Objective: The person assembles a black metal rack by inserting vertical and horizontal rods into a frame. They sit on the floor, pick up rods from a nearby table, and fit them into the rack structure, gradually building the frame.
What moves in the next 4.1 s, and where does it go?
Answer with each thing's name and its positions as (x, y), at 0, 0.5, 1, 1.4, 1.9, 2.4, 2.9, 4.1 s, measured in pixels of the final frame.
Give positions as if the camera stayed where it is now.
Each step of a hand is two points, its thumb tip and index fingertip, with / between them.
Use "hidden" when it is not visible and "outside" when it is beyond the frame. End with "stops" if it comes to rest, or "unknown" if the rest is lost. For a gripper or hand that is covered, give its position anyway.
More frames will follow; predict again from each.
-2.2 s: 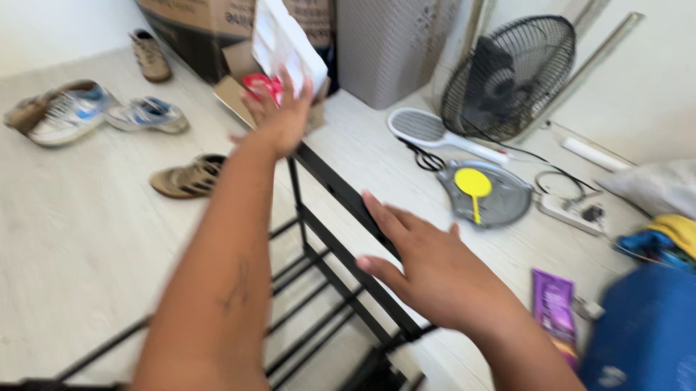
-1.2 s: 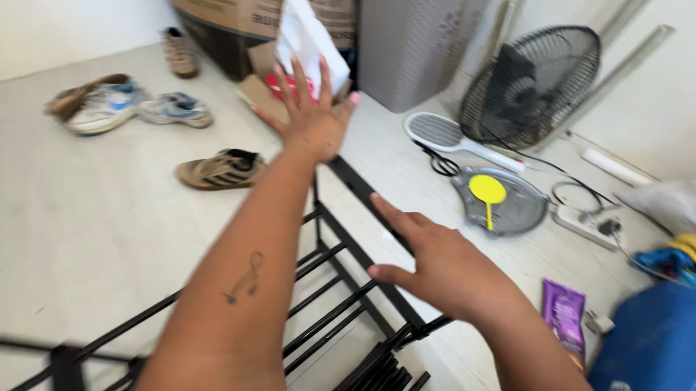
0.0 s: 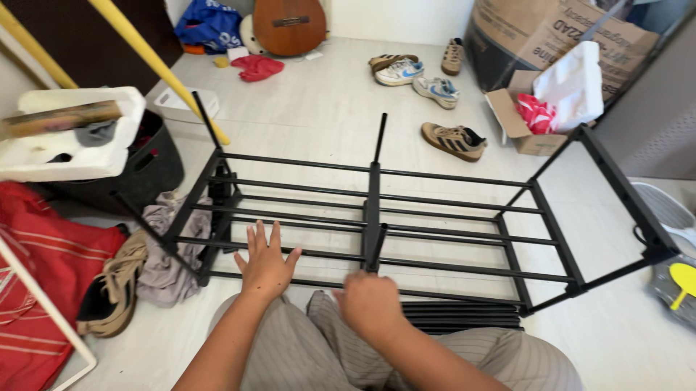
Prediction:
black metal rack frame: (372, 226) (380, 220) (428, 216) stops
wide black plastic connector bar: (231, 206) (231, 206) (231, 206) (231, 206) (231, 206) (241, 205) (234, 211) (467, 147)
narrow black plastic connector bar: (219, 195) (219, 195) (219, 195) (219, 195) (218, 185) (224, 196) (219, 210) (412, 157)
left hand: (300, 249)/(276, 222) (299, 265)/(280, 232) (334, 266)/(329, 233) (198, 230)/(187, 233) (240, 234)/(228, 222) (248, 239)/(235, 229) (227, 229)/(228, 231) (384, 223)/(394, 212)
right hand: (338, 295)/(354, 288) (356, 266)/(330, 243) (348, 259)/(350, 229) (296, 249)/(303, 215) (296, 242)/(306, 211) (298, 244)/(306, 213) (299, 255)/(307, 222) (461, 210)/(452, 204)

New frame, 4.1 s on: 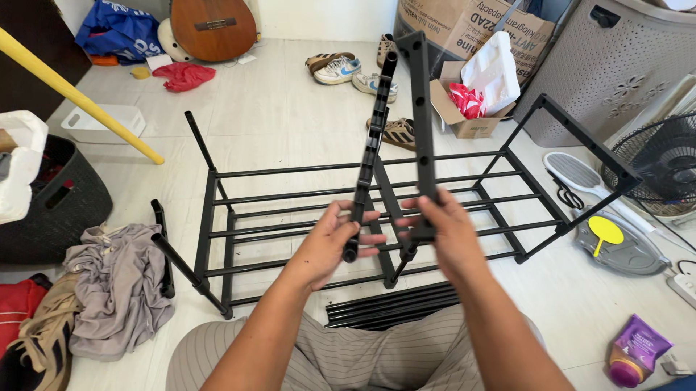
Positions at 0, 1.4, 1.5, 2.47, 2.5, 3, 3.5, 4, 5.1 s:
wide black plastic connector bar: (422, 136) (413, 139) (412, 139) (412, 141) (413, 141) (411, 143) (405, 132) (416, 153) (416, 153)
narrow black plastic connector bar: (371, 152) (315, 174) (315, 174) (316, 172) (317, 172) (316, 176) (310, 164) (303, 147) (292, 140)
left hand: (353, 222)/(361, 209) (313, 217)/(301, 205) (313, 217)/(301, 205) (313, 217)/(301, 205) (313, 217)/(301, 205) (312, 219)/(300, 207) (308, 205)/(297, 193) (307, 185)/(295, 175) (296, 185)/(283, 169)
right hand: (425, 198)/(415, 194) (425, 161)/(429, 144) (424, 164)/(428, 145) (419, 176)/(428, 149) (419, 175)/(427, 148) (423, 132)/(443, 106) (388, 162)/(405, 133) (368, 42)/(382, 39) (284, 163)/(299, 145)

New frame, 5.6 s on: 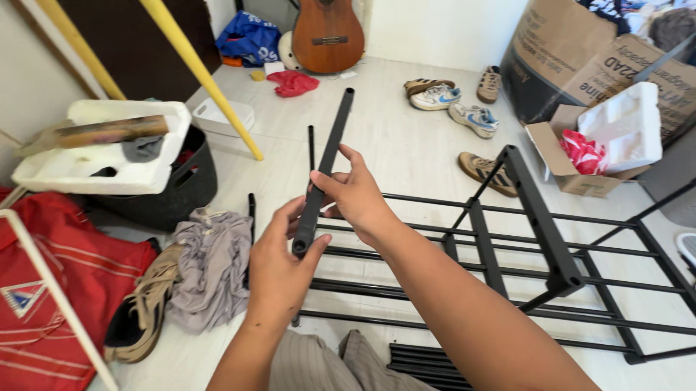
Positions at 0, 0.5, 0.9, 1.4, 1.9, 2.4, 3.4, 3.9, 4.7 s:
narrow black plastic connector bar: (325, 168) (294, 170) (297, 173) (295, 179) (298, 177) (303, 168) (305, 170) (305, 173) (303, 175)
left hand: (331, 240)/(303, 199) (291, 268)/(274, 233) (292, 257)/(282, 233) (292, 266)/(283, 242) (262, 224)/(260, 202) (302, 206)/(287, 174) (306, 209)/(290, 181) stops
right hand: (315, 176)/(340, 151) (281, 176)/(304, 153) (285, 176)/(307, 157) (283, 186)/(308, 158) (284, 188)/(311, 160) (302, 184)/(314, 167) (320, 128)/(319, 118) (320, 132)/(318, 122) (319, 135)/(315, 129)

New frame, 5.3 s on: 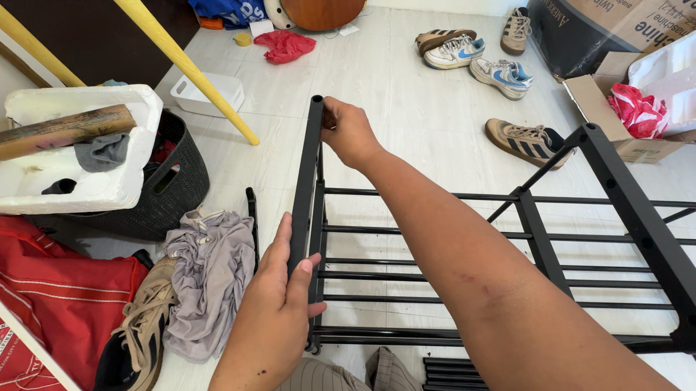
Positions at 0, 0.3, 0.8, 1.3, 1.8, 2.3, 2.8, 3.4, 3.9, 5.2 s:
narrow black plastic connector bar: (306, 190) (307, 188) (302, 192) (300, 195) (301, 193) (303, 191) (302, 188) (300, 191) (302, 203) (290, 231)
left hand: (304, 257)/(284, 214) (307, 259)/(286, 216) (303, 261)/(282, 221) (299, 265)/(279, 221) (303, 261)/(279, 219) (301, 263)/(280, 220) (299, 264)/(280, 223) (293, 268)/(277, 225) (323, 103)/(281, 56) (350, 238)/(299, 174)
right hand: (317, 133)/(313, 120) (319, 132)/(316, 117) (318, 136)/(317, 118) (316, 137)/(313, 112) (312, 135)/(307, 117) (324, 105)/(302, 107) (325, 104)/(308, 110) (324, 101)/(314, 123) (329, 125)/(307, 129) (354, 266)/(353, 258)

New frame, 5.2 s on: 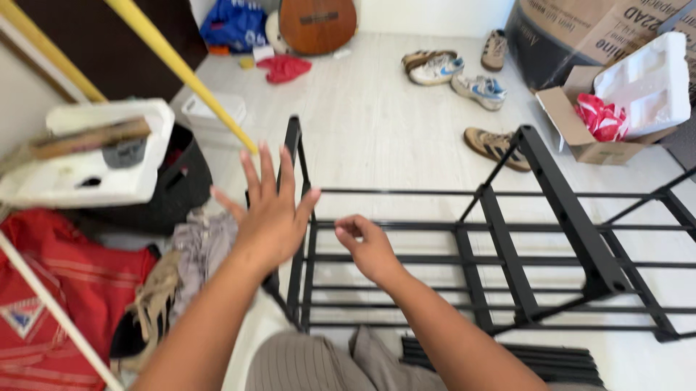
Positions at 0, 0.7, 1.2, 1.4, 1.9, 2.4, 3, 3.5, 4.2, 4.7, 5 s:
narrow black plastic connector bar: (283, 185) (283, 189) (283, 176) (266, 185) stops
black metal rod: hidden hidden hidden hidden hidden hidden hidden hidden (507, 358) (493, 365) (466, 355)
left hand: (327, 191)/(291, 147) (335, 141)/(320, 104) (342, 195)/(334, 152) (400, 293)/(399, 239) (416, 337)/(415, 281) (403, 320)/(385, 281) (404, 327)/(377, 281) (439, 337)/(428, 274) (412, 330)/(402, 277) (345, 312)/(331, 291) (371, 321)/(359, 292)
right hand: (338, 230)/(338, 226) (339, 253)/(339, 249) (374, 302)/(374, 290) (421, 298)/(422, 290) (442, 348)/(445, 327) (462, 379)/(465, 354) (475, 359)/(471, 341) (475, 349)/(469, 332) (477, 361)/(469, 347) (479, 372)/(464, 348) (451, 358)/(444, 336)

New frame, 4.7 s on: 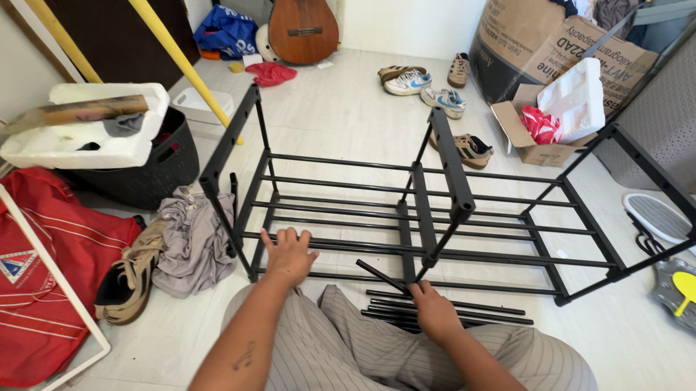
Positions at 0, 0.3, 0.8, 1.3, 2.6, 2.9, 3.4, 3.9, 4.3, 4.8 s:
black metal rack frame: (422, 217) (422, 217) (422, 217) (451, 213) (460, 78) (459, 121) (473, 59) (414, 98) (418, 106) (420, 102)
wide black plastic connector bar: (450, 160) (450, 160) (450, 160) (489, 159) (544, 57) (527, 71) (580, 29) (456, 161) (448, 169) (456, 167)
narrow black plastic connector bar: (232, 130) (232, 130) (232, 130) (271, 139) hidden outside hidden hidden hidden hidden
black metal rod: (435, 301) (403, 267) (404, 233) (570, 186) (544, 96) (536, 111) (571, 73) (439, 183) (421, 186) (451, 236)
left hand: (316, 252)/(305, 237) (337, 261)/(328, 239) (332, 244)/(320, 240) (338, 226)/(332, 235) (404, 111)/(384, 94) (424, 135)/(387, 141) (420, 76)/(385, 61) (393, 63)/(378, 39) (384, 101)/(346, 58) (455, 173)/(423, 173)
right hand: (424, 306)/(413, 290) (393, 270)/(388, 254) (382, 228)/(386, 217) (485, 157)/(521, 163) (508, 80)/(513, 89) (495, 107)/(504, 115) (512, 82)/(516, 88) (422, 155)/(425, 162) (397, 157)/(405, 165) (444, 230)/(436, 227)

